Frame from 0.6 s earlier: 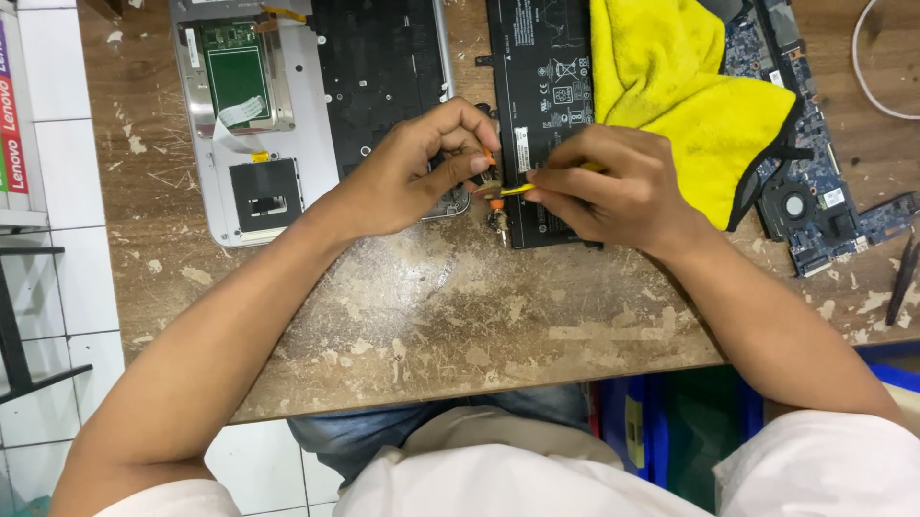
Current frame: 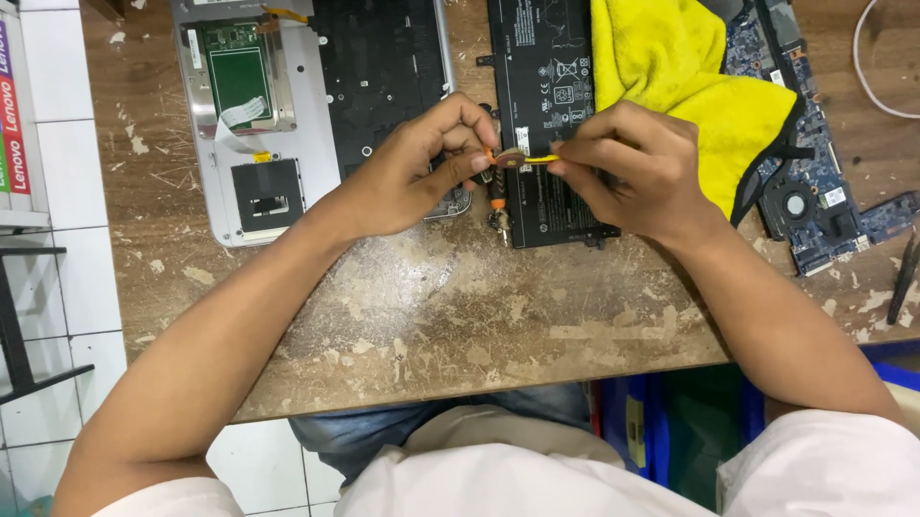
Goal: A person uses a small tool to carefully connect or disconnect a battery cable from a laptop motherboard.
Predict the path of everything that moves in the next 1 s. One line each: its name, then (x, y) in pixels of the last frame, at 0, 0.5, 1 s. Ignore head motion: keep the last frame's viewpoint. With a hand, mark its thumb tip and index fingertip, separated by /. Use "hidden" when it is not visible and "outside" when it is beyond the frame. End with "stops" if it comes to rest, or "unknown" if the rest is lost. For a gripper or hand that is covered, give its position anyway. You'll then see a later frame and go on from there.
small yellow-handled brush: (543, 159) (528, 181) (515, 182)
right hand: (542, 165)/(555, 162) (532, 175)/(544, 168) (519, 180)/(532, 177)

